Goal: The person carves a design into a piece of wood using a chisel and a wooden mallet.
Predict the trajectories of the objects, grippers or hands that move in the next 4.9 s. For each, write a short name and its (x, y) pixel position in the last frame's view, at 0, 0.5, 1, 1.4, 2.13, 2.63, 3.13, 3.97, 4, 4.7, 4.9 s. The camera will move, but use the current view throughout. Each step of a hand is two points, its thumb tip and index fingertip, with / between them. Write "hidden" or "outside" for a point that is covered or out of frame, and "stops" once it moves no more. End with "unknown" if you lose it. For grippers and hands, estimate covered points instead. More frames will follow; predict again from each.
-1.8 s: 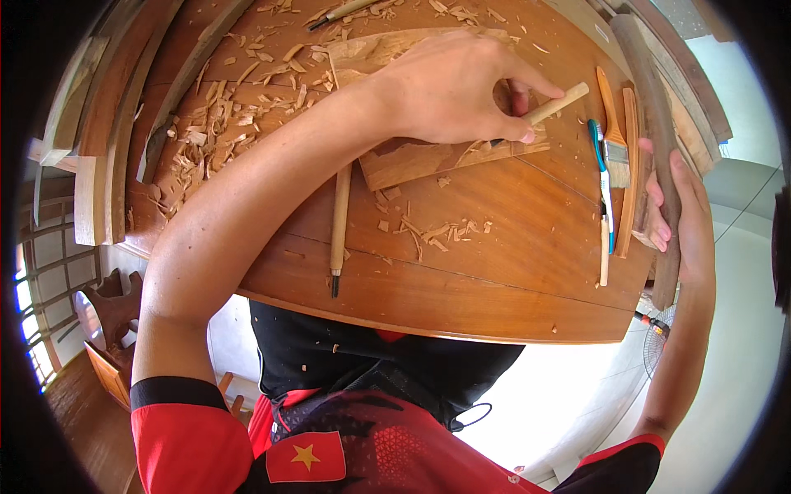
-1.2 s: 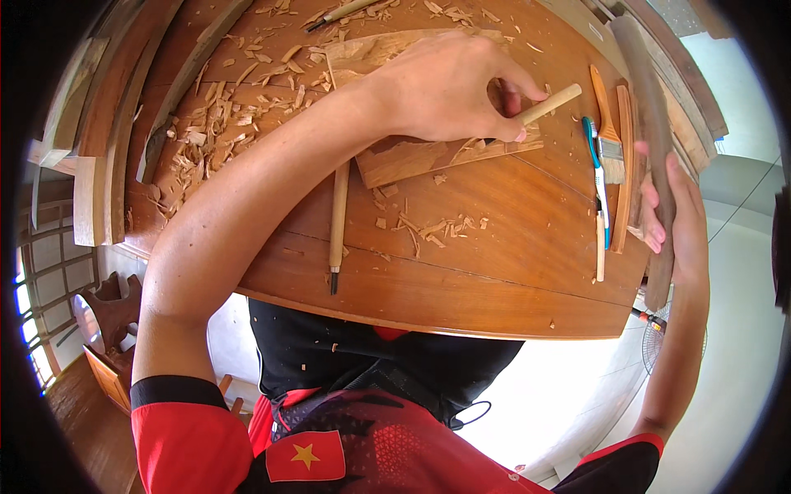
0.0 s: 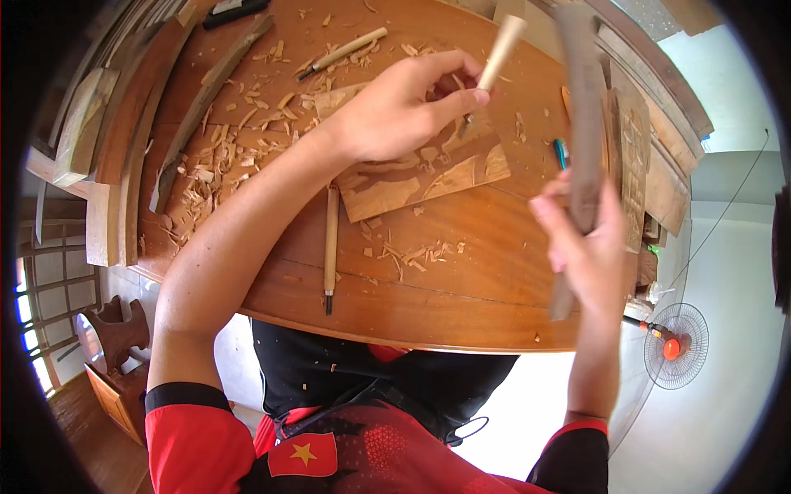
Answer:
wood-handled carving chisel: (489, 74) (490, 61) (476, 125) (504, 135) (517, 158) (517, 159) (522, 159) (519, 153) (513, 157) (532, 151) (522, 149)
dark wooden stick mallet: (585, 167) (475, 138) (510, 153) (598, 159) (621, 189) (624, 240) (595, 237) (594, 228) (581, 229) (585, 177) (571, 177)
left hand: (480, 105)/(483, 97) (489, 102)/(477, 91) (489, 114)/(475, 108) (498, 162)/(484, 146) (500, 175)/(502, 153) (497, 173)/(495, 152) (500, 174)/(500, 158) (502, 176)/(498, 163) (499, 176)/(495, 164) (517, 169)/(511, 153) (503, 169)/(493, 149)
right hand: (538, 200)/(560, 179) (449, 184)/(475, 168) (487, 198)/(502, 181) (615, 169)/(577, 159) (628, 206)/(589, 186) (632, 243)/(593, 224) (607, 242)/(571, 223) (612, 235)/(586, 215) (596, 234)/(571, 217) (603, 169)/(570, 154) (585, 168)/(550, 156)

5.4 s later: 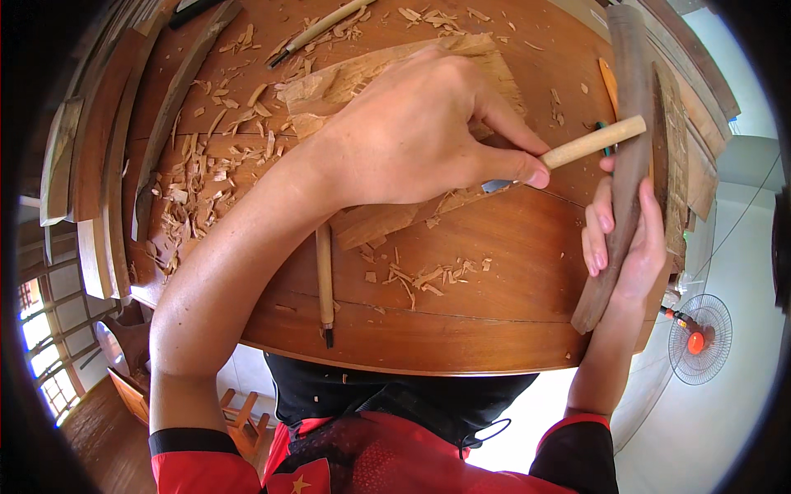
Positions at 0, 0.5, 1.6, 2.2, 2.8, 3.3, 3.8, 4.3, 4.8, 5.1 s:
wood-handled carving chisel: (565, 154) (572, 157) (554, 161) (580, 140) (563, 156) (561, 164) (566, 179) (559, 178) (555, 179) (539, 175)
dark wooden stick mallet: (629, 175) (627, 177) (654, 236) (636, 255) (633, 264) (625, 261) (640, 307) (638, 298) (615, 289) (594, 286)
left hand: (533, 177)/(528, 153) (537, 179)/(533, 160) (530, 178)/(523, 151) (540, 158)/(528, 139) (521, 167)/(526, 152) (527, 180)/(527, 156) (533, 187)/(523, 163) (528, 183)/(520, 160) (522, 181)/(512, 159) (514, 182)/(505, 160)
right hand: (651, 179)/(602, 157) (650, 184)/(605, 161) (657, 247)/(616, 226) (654, 263)/(614, 237) (650, 285)/(608, 251) (640, 283)/(598, 249) (664, 319)/(629, 273) (654, 298)/(618, 262) (657, 309)/(623, 269) (643, 308)/(605, 272)

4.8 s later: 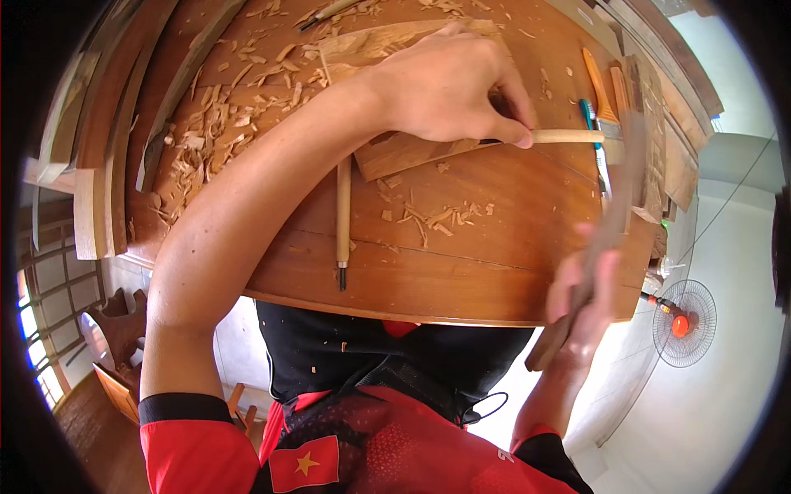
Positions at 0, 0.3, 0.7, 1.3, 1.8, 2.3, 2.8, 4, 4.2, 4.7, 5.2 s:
wood-handled carving chisel: (548, 136) (534, 133) (551, 128) (547, 120) (543, 122) (557, 119) (527, 23) (533, 84) (510, 57) (514, 77) (539, 41)
dark wooden stick mallet: (603, 243) (584, 240) (604, 247) (665, 220) (674, 201) (647, 187) (500, 106) (605, 141) (598, 138) (595, 140) (593, 142)
left hand: (520, 136)/(510, 120) (513, 137)/(504, 121) (527, 131)/(516, 112) (525, 131)/(511, 112) (519, 128)/(505, 112) (520, 121)/(507, 107) (511, 46)/(508, 28) (503, 109)/(510, 90) (494, 89)/(501, 73) (495, 102)/(500, 90) (533, 66)/(531, 54)
right hand: (644, 259)/(608, 227) (630, 256)/(592, 230) (621, 251)/(584, 224) (673, 219)/(639, 194) (685, 194)/(651, 167) (656, 192)/(625, 172) (467, 150)/(500, 121) (592, 149)/(584, 136) (584, 151)/(574, 136) (579, 156)/(570, 143) (586, 145)/(568, 140)

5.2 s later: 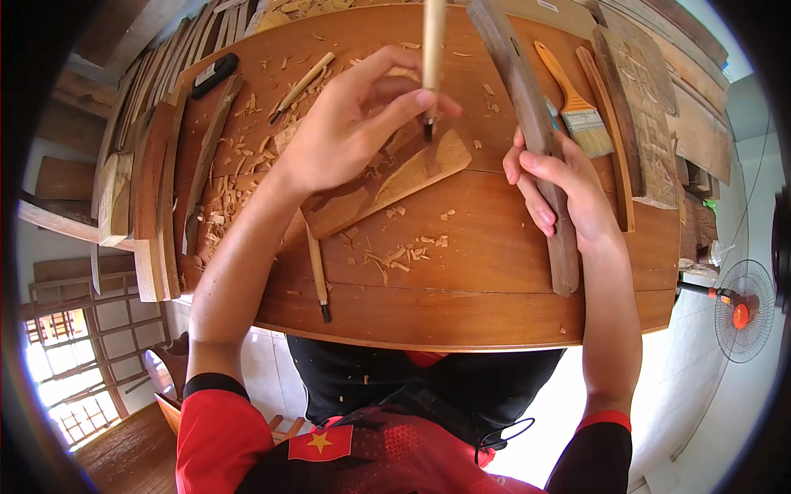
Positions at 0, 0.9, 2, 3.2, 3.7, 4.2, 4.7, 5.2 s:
wood-handled carving chisel: (431, 68) (457, 68) (464, 74) (462, 69) (446, 70) (444, 69) (450, 67) (452, 68)
dark wooden stick mallet: (540, 143) (549, 138) (615, 130) (620, 88) (630, 68) (617, 33) (610, 30) (575, 7)
left hand: (428, 97)/(436, 82) (462, 93)/(455, 55) (468, 107)/(459, 48) (466, 102)/(457, 74) (460, 95)/(455, 67) (460, 95)/(452, 71) (461, 92)/(452, 71) (467, 95)/(459, 75)
right hand: (526, 150)/(519, 149) (542, 142)/(526, 142) (641, 106)/(579, 100) (605, 56)/(588, 68) outside/(544, 18) outside outside/(545, 9) outside

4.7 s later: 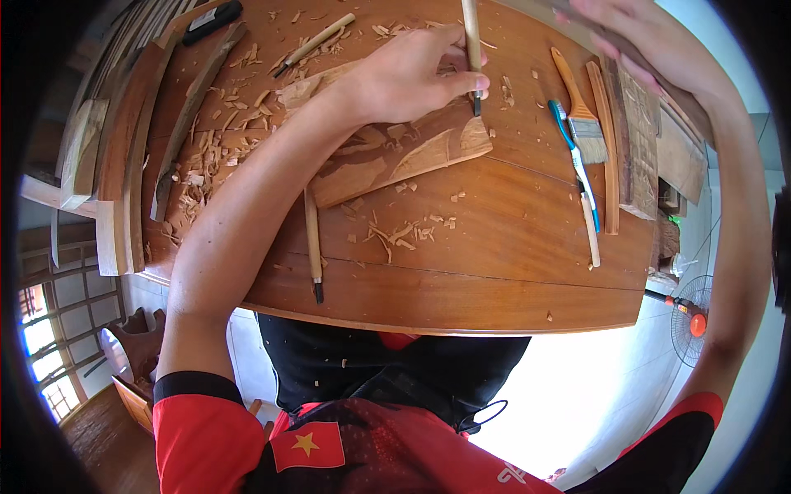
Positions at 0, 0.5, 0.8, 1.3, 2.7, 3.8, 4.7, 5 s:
wood-handled carving chisel: (473, 53) (476, 54) (476, 59) (508, 82) (481, 64) (483, 73) (482, 67) (489, 72)
dark wooden stick mallet: (637, 59) (610, 32) (583, 17) (611, 95) (574, 132) (569, 141) (564, 138) (618, 124)
left hand: (482, 79)/(472, 57) (488, 82)/(478, 63) (480, 72)/(464, 73) (491, 118)/(484, 98) (478, 93)/(474, 80) (478, 99)/(476, 82) (473, 97)/(471, 80) (475, 105)/(471, 88)
right hand: outside/(581, 25) outside/(586, 17) (572, 9)/(593, 45) (615, 58)/(581, 71) (596, 120)/(543, 122) (592, 118)/(537, 127) (586, 124)/(536, 129) (629, 123)/(606, 97)

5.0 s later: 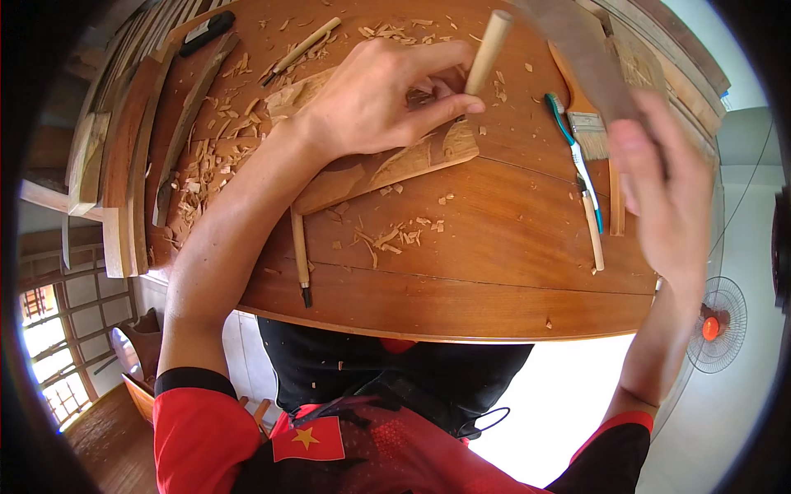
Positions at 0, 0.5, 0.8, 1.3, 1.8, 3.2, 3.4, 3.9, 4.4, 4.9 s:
wood-handled carving chisel: (483, 67) (510, 95) (501, 95) (432, 73) (372, 88) (398, 44) (405, 48) (424, 67) (425, 74) (439, 96)
dark wooden stick mallet: (624, 117) (659, 138) (661, 129) (563, 134) (558, 137) (505, 145) (513, 142) (526, 138) (548, 142) (554, 153)
left hand: (470, 102)/(466, 85) (485, 127)/(479, 97) (480, 123)/(466, 102) (448, 104)/(451, 106) (410, 113)/(416, 96) (406, 51)/(416, 52) (414, 58)/(423, 50) (432, 87)/(439, 75) (450, 117)/(433, 91) (433, 137)/(431, 113)
right hand: (635, 115)/(612, 89) (643, 159)/(629, 144) (670, 130)/(630, 114) (583, 106)/(538, 117) (576, 107)/(528, 121) (488, 201)/(491, 160) (489, 203)/(494, 169) (502, 181)/(502, 155) (524, 168)/(522, 140) (525, 170)/(524, 141)

